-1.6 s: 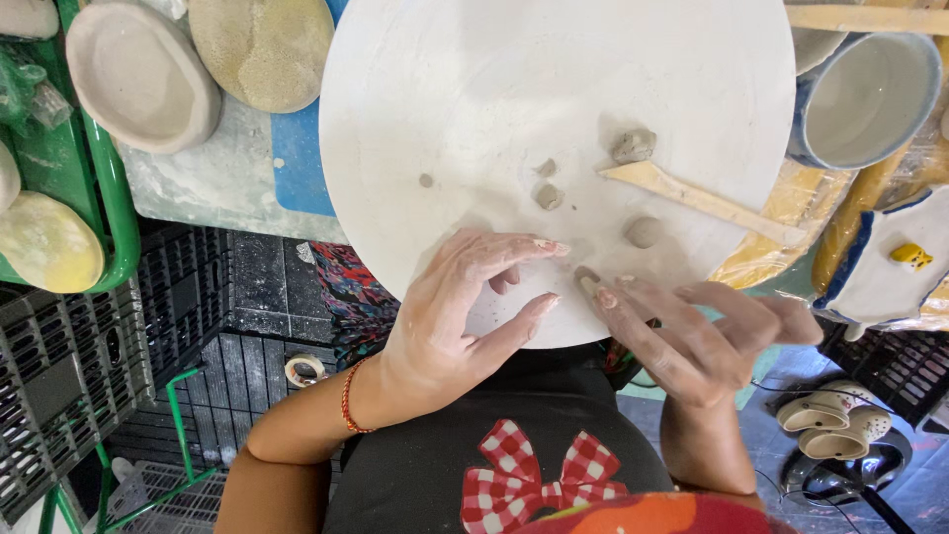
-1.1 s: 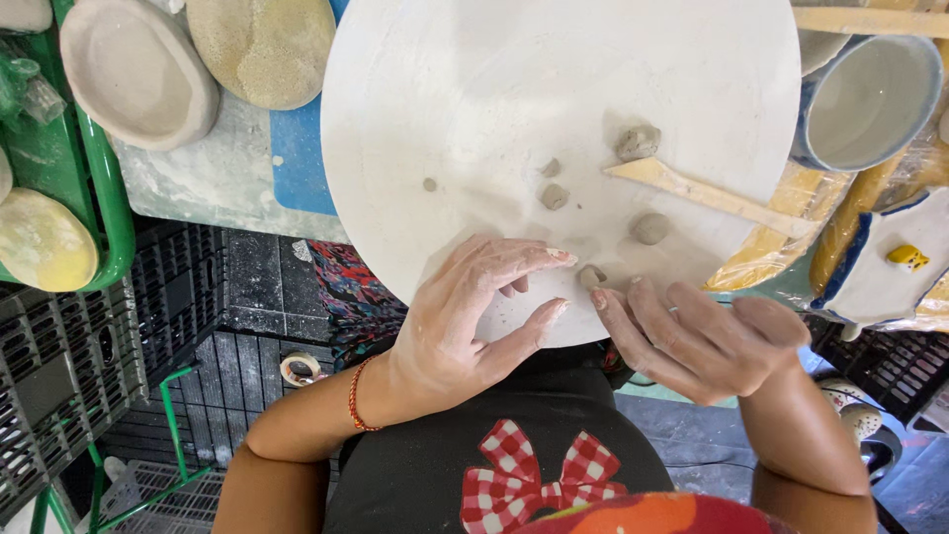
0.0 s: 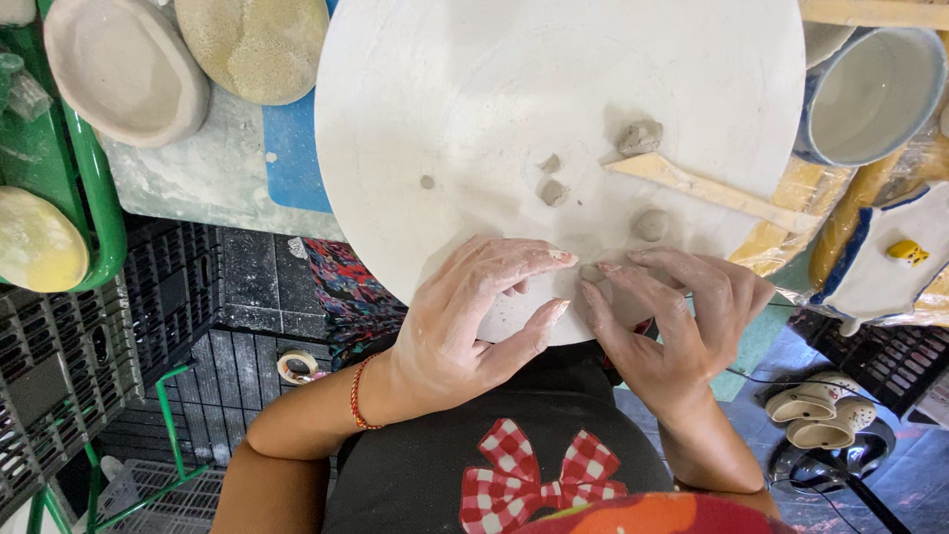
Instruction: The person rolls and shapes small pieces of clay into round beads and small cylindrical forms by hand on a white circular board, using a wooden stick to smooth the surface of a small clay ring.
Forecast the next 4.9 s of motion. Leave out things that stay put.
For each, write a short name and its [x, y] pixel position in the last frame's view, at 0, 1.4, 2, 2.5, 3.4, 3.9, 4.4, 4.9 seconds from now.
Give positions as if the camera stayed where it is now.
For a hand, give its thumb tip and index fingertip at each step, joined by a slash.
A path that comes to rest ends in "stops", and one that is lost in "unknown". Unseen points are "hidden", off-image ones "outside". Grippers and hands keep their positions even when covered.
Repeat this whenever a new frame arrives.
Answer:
small oval clay bead: [590, 273] [618, 277] stops
tiny clay pellet: [427, 182] [427, 182] [427, 182] hidden hidden [514, 201] [503, 207] [503, 207]
small gray clay piece: hidden [564, 360] [560, 339] hidden hidden hidden hidden [610, 347]
left hand: [558, 304]/[557, 255] [542, 377]/[565, 359] [519, 349]/[529, 329] [441, 259]/[432, 202] [500, 244]/[489, 231] [501, 236]/[515, 203] [476, 231]/[637, 189] [579, 359]/[601, 335]
right hand: [587, 278]/[616, 275] [546, 377]/[578, 357] [565, 358]/[584, 339] [594, 257]/[620, 248] [588, 245]/[614, 223] [591, 270]/[638, 255] [562, 330]/[588, 317] [599, 331]/[629, 330]

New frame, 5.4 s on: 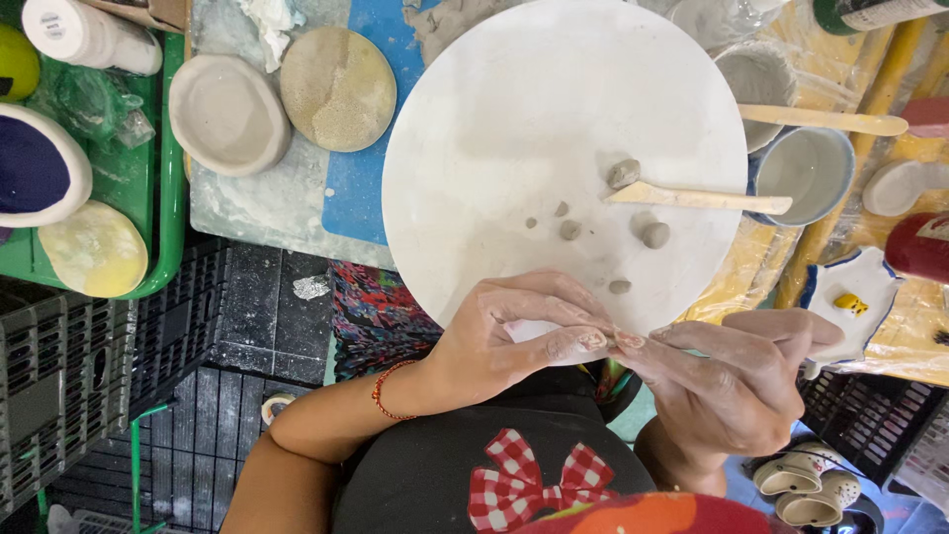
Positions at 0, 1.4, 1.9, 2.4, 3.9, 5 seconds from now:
left hand: [586, 346]/[603, 329] [496, 307]/[486, 295] [511, 301]/[528, 277] [521, 325]/[537, 302] unknown
right hand: [610, 345]/[637, 344] [573, 254]/[575, 234] [825, 207]/[801, 198] [842, 231]/[869, 213] [872, 244]/outside unknown

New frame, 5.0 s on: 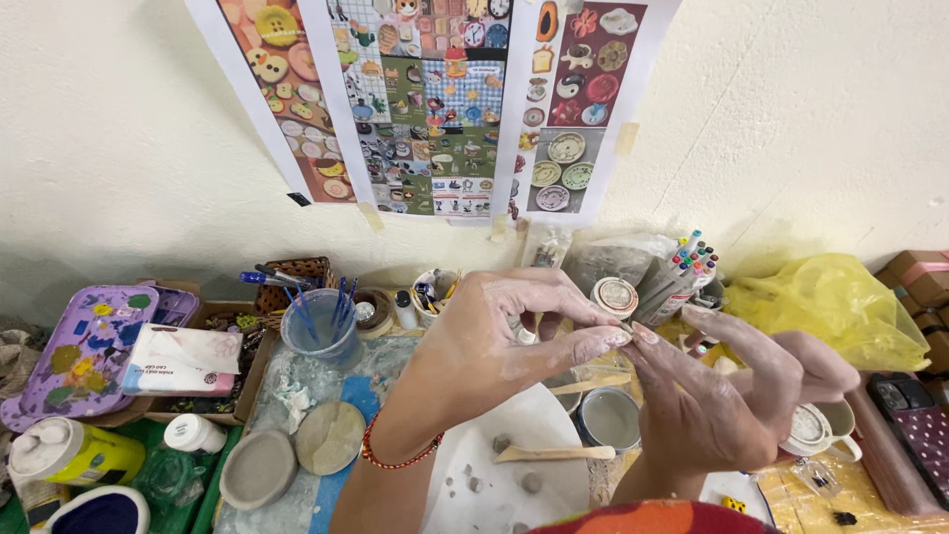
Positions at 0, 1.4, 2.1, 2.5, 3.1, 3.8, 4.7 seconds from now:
small gray clay piece: [627, 331] [657, 323] [642, 303] [639, 345] [641, 329] hidden hidden
left hand: [603, 344]/[612, 326] [629, 344]/[639, 324] [622, 321]/[632, 308] [624, 368]/[625, 347] [623, 335]/[625, 320] [656, 330]/[665, 321] [632, 249]/[666, 225]
right hand: [622, 335]/[645, 347] [641, 337]/[674, 324] [640, 304]/[662, 309] [635, 351]/[658, 350] [624, 332]/[653, 321] [660, 327]/[686, 323] [736, 327]/[710, 298]

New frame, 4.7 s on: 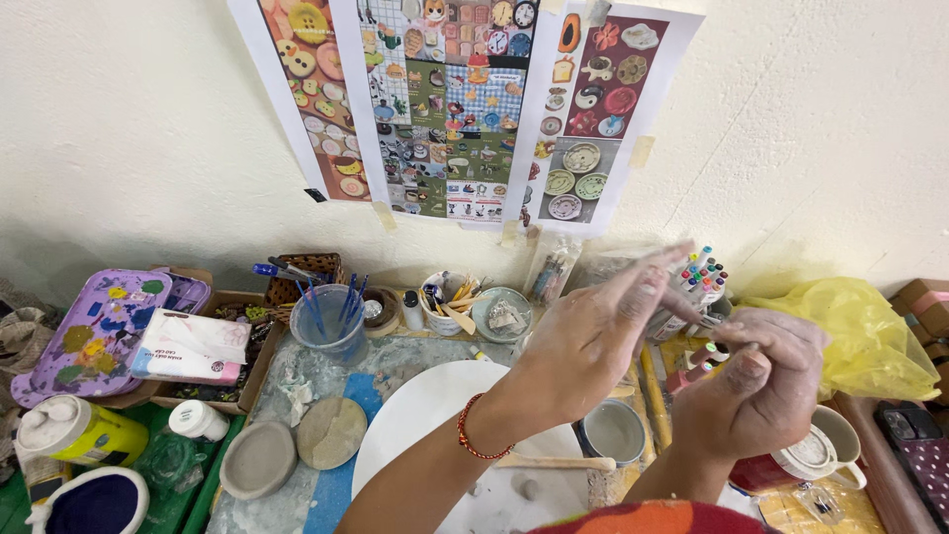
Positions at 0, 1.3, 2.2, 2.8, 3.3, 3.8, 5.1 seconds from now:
small gray clay piece: hidden hidden [687, 344] [655, 360] [670, 350] hidden hidden
left hand: [650, 278]/[684, 257] [668, 289]/[716, 296] [668, 361]/[676, 344] [641, 380]/[650, 348] [671, 384]/[666, 361] [661, 302]/[687, 265] [622, 273]/[645, 219]
right hand: [754, 363]/[727, 333] [715, 361]/[729, 357] [655, 334]/[696, 348] [627, 378]/[640, 366] [653, 341]/[683, 342] [651, 357]/[661, 343] [637, 346]/[659, 339]

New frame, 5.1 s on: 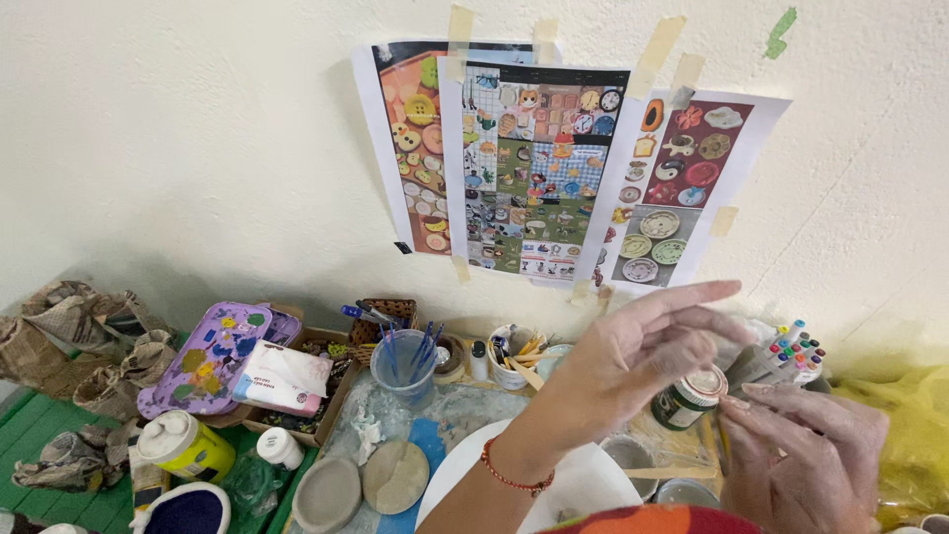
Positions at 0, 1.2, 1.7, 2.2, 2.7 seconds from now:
left hand: [709, 345]/[732, 291] [573, 324]/[733, 271] [525, 323]/[713, 263] [509, 315]/[716, 246] [509, 304]/[722, 248]
right hand: [716, 418]/[742, 414] [647, 425]/[700, 407] [645, 423]/[641, 391] [642, 428]/[649, 380] [643, 440]/[666, 391]

